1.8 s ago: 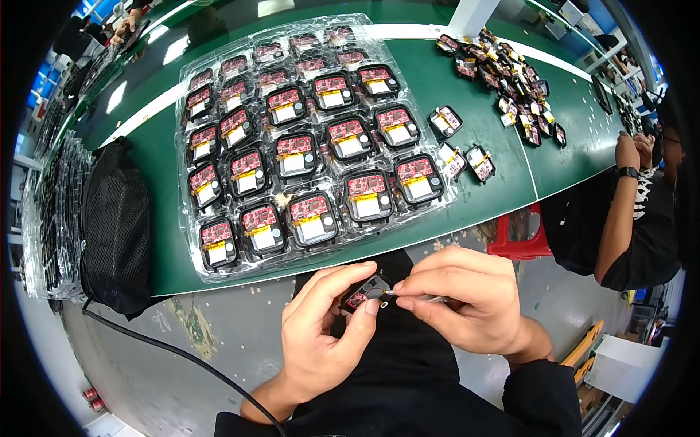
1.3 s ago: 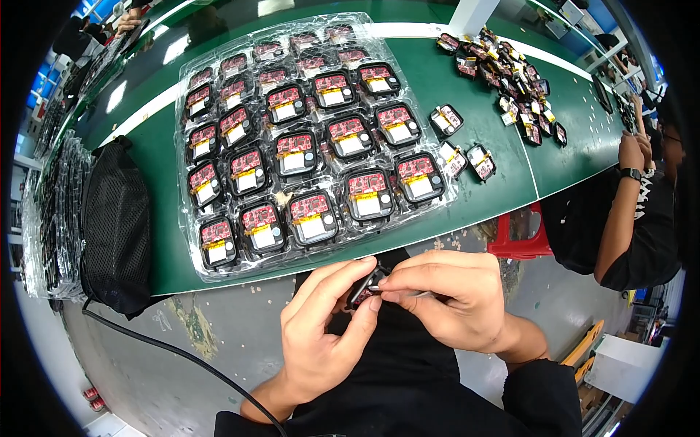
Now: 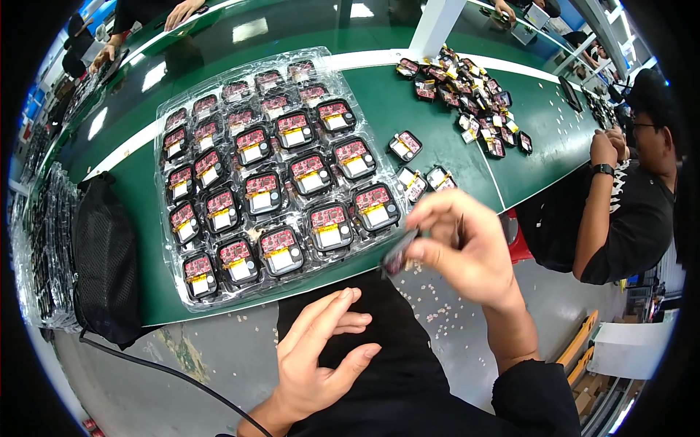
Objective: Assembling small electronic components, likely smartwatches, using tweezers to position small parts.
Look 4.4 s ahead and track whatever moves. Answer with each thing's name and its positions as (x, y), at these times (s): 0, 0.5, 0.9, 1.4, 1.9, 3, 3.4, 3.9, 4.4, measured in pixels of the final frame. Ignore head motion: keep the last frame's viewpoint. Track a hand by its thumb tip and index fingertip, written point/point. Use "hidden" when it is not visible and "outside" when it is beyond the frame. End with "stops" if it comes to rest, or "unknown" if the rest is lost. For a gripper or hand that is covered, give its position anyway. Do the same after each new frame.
metal tweezers: (460, 229) (466, 185) (468, 159) (468, 137) (468, 132) (379, 306) (376, 303) (377, 305) (378, 309)
black smartwatch module with red circuit board: (398, 253) (403, 137) (401, 116) stops
black smartwatch module with red circuit board: (468, 128) (466, 126) (465, 125) (443, 122) (452, 126) (335, 311) (339, 317) (343, 319) (344, 321)
left hand: (377, 344)/(350, 288) (374, 337)/(357, 292) (370, 331)/(361, 293) (379, 330)/(387, 303) (379, 329)/(388, 304) (337, 323)/(317, 288) (346, 322)/(336, 284) (349, 328)/(344, 287) (350, 327)/(345, 290)
right hand: (406, 250)/(409, 220) (414, 138)/(423, 123) (464, 135)/(472, 127) (454, 144)/(460, 119) (445, 142)/(459, 133) (398, 316)/(386, 290) (401, 310)/(393, 285) (393, 305)/(407, 292) (397, 311)/(410, 294)

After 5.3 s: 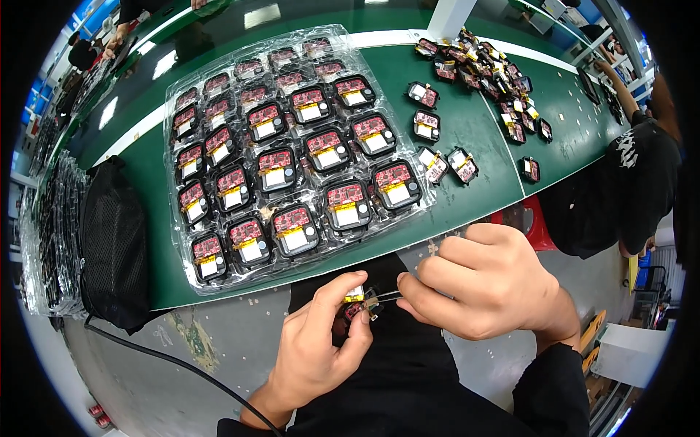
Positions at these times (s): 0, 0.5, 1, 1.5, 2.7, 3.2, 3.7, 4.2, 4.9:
metal tweezers: (394, 295) (405, 310) (460, 242) (432, 293) (418, 323) (414, 315) (411, 291) (429, 294) (489, 122)
black smartwatch module with red circuit board: (359, 305) (356, 302) (372, 307) (373, 301) (368, 297) (365, 294) (364, 290) (375, 299) (446, 127)
left hand: (357, 312)/(356, 273) (352, 311)/(348, 272) (367, 321)/(332, 252) (373, 310)/(351, 253) (373, 305)/(370, 271) (371, 306)/(367, 264) (368, 304)/(361, 263) (378, 312)/(375, 271) (407, 348)/(404, 292)
right hand: (421, 293)/(423, 281) (434, 304)/(440, 294) (464, 249)/(468, 229) (401, 307)/(400, 299) (409, 302)/(389, 297) (400, 302)/(383, 285) (384, 287)/(381, 268) (391, 299)/(393, 283) (463, 113)/(471, 115)

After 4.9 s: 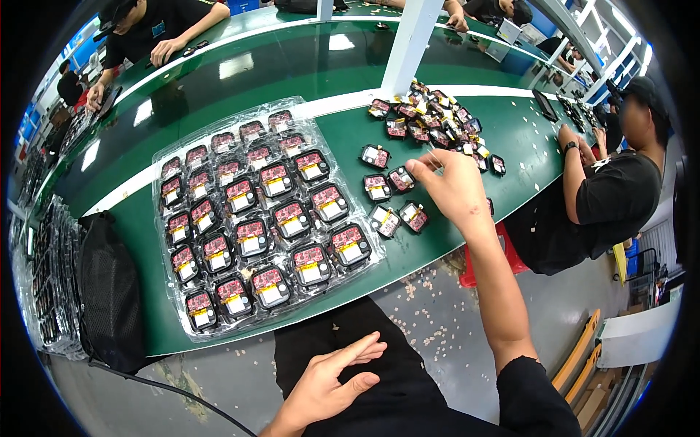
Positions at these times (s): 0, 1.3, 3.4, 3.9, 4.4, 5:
metal tweezers: (440, 169) (432, 312) (355, 327) (356, 331) (354, 332) (349, 332)
black smartwatch module with red circuit board: hidden (378, 320) (332, 335) (337, 341) stops
left hand: (382, 378)/(374, 331) (368, 372)/(346, 307) (330, 345)/(320, 306) (335, 352)/(332, 316) stops
right hand: (414, 165)/(423, 165) (397, 335)/(395, 331) (385, 329)/(379, 318) (394, 329)/(381, 319) (394, 334)/(382, 325) (392, 333)/(389, 327)

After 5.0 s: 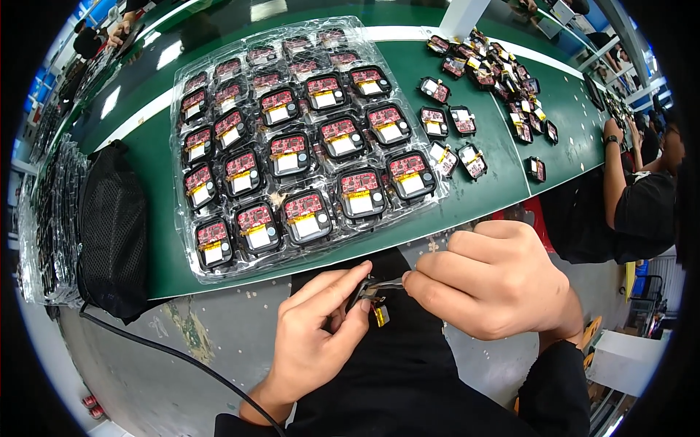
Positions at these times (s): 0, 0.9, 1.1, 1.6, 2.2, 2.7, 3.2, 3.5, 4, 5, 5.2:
metal tweezers: (392, 284) (387, 278) (387, 278) (389, 279) (383, 285) (417, 263) (442, 245) (422, 296) (404, 308) (391, 303) (389, 302)
left hand: (364, 304)/(365, 262) (361, 302)/(363, 261) (361, 301)/(361, 260) (350, 300)/(356, 262) (365, 307)/(369, 268) (365, 311)/(369, 276) (359, 301)/(355, 259) (369, 303)/(361, 264) (368, 304)/(360, 269) (370, 307)/(370, 274) (367, 307)/(369, 273)
right hand: (441, 291)/(441, 282) (437, 284)/(427, 274) (433, 285)/(434, 275) (432, 284)/(439, 277) (435, 291)/(431, 279) (434, 299)/(448, 291) (464, 266)/(450, 239) (395, 321)/(400, 289) (401, 310)/(394, 292) (401, 298)/(387, 286) (404, 297)/(386, 287)

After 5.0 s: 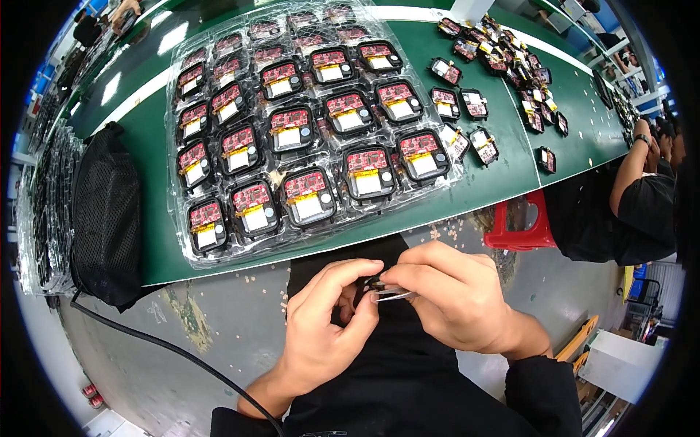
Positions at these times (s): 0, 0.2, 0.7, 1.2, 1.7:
metal tweezers: (396, 293) (394, 292) (393, 283) (395, 277) (402, 258)
left hand: (372, 296)/(373, 262) (369, 296)/(372, 260) (370, 297)/(379, 258) (372, 292)/(379, 252) (370, 289)/(368, 248)
right hand: (406, 287)/(392, 275) (409, 287)/(391, 276) (400, 288)/(391, 270) (399, 284)/(391, 264) (389, 271)/(392, 252)

